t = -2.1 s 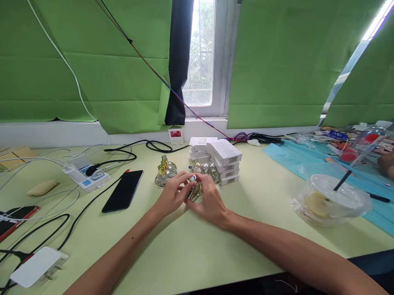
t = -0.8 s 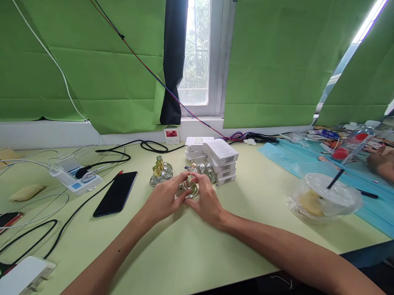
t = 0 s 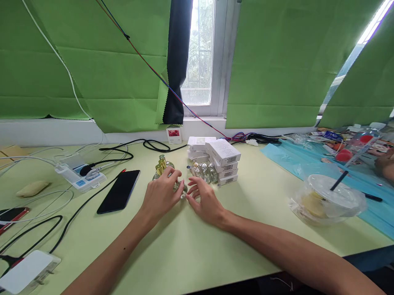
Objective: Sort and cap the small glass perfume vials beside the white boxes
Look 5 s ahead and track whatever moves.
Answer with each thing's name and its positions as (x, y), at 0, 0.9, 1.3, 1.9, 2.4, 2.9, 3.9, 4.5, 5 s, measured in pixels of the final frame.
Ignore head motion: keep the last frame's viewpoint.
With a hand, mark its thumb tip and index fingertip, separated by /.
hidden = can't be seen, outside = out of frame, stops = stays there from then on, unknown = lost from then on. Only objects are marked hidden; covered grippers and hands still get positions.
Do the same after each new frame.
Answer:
small clear glass perfume vial: (179, 188) (173, 186) (172, 185) (171, 184) (169, 185) (158, 186) stops
small clear glass perfume vial: (196, 170) (196, 170) (196, 170) (196, 170) (196, 170) (196, 170) (195, 174) (193, 181) (187, 183)
left hand: (181, 180)/(180, 179) (173, 178)/(173, 177) (171, 176)/(171, 176) (171, 175)/(169, 172) (168, 174)/(169, 172) (180, 179)/(182, 180) (192, 196)/(197, 198) (191, 188)/(189, 183) (190, 186)/(185, 174)
right hand: (189, 196)/(187, 181) (192, 196)/(187, 185) (192, 196)/(187, 186) (192, 195)/(187, 187) (191, 196)/(186, 189) (195, 193)/(189, 184) (196, 195)/(191, 167) (196, 188)/(191, 175) (198, 187)/(191, 181)

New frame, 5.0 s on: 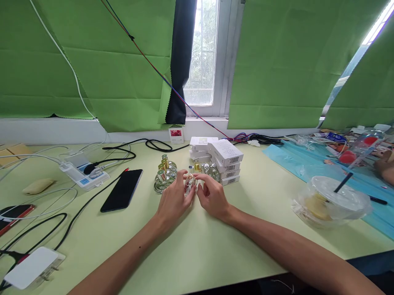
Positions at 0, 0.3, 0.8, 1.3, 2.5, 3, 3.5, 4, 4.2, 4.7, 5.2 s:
left hand: (192, 185)/(188, 174) (190, 184)/(188, 175) (185, 187)/(184, 173) (184, 190)/(184, 179) (183, 190)/(184, 182) (183, 190)/(184, 182) (183, 190)/(184, 184) stops
right hand: (200, 186)/(194, 181) (203, 185)/(197, 178) (200, 191)/(194, 174) (201, 192)/(194, 169) (195, 187)/(188, 167) (196, 187)/(191, 165) (197, 186)/(188, 167) (197, 189)/(190, 166) (197, 189)/(190, 167) (202, 192)/(192, 171) (207, 191)/(195, 173)

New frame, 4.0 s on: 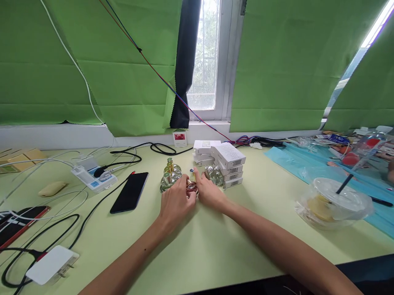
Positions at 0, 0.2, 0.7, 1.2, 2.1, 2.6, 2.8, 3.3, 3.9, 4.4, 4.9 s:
left hand: (189, 192)/(189, 186) (189, 192)/(189, 186) (190, 192)/(192, 186) (190, 193)/(192, 186) (192, 191)/(194, 184) (192, 192)/(194, 184) (191, 192)/(194, 184) (192, 191)/(194, 180) (192, 191)/(193, 179) (193, 190)/(193, 179) (201, 188)/(196, 178)
right hand: (201, 190)/(195, 168) (202, 191)/(194, 169) (206, 194)/(197, 173) (211, 193)/(199, 175) (215, 194)/(204, 187) (216, 193)/(206, 189) (214, 193)/(204, 188) (213, 193)/(203, 187) (207, 189)/(201, 186) (206, 182)/(198, 177) (206, 178)/(201, 178)

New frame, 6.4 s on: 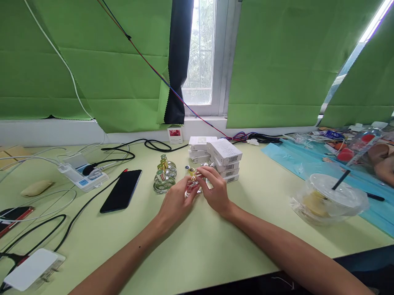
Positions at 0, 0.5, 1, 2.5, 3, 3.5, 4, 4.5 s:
small metallic vial cap: (198, 176) (197, 180) (196, 184) stops
right hand: (200, 177)/(194, 171) (198, 182)/(187, 176) (201, 181)/(186, 178) (200, 181)/(187, 179) stops

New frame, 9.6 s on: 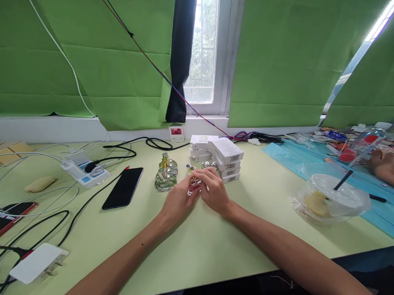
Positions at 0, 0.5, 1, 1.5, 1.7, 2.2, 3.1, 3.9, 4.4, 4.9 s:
left hand: (197, 188)/(199, 181) (197, 187)/(199, 183) (198, 188)/(200, 182) (197, 188)/(199, 183) (197, 188)/(199, 183) (197, 188)/(198, 184) (199, 188)/(198, 182) (197, 188)/(196, 190) stops
right hand: (203, 179)/(189, 175) (203, 180)/(189, 174) (203, 179)/(189, 174) (203, 179)/(189, 176) (204, 179)/(189, 175) (204, 180)/(190, 175) (204, 177)/(196, 171) (195, 178)/(195, 175) (196, 177)/(195, 179) (195, 176)/(195, 179)

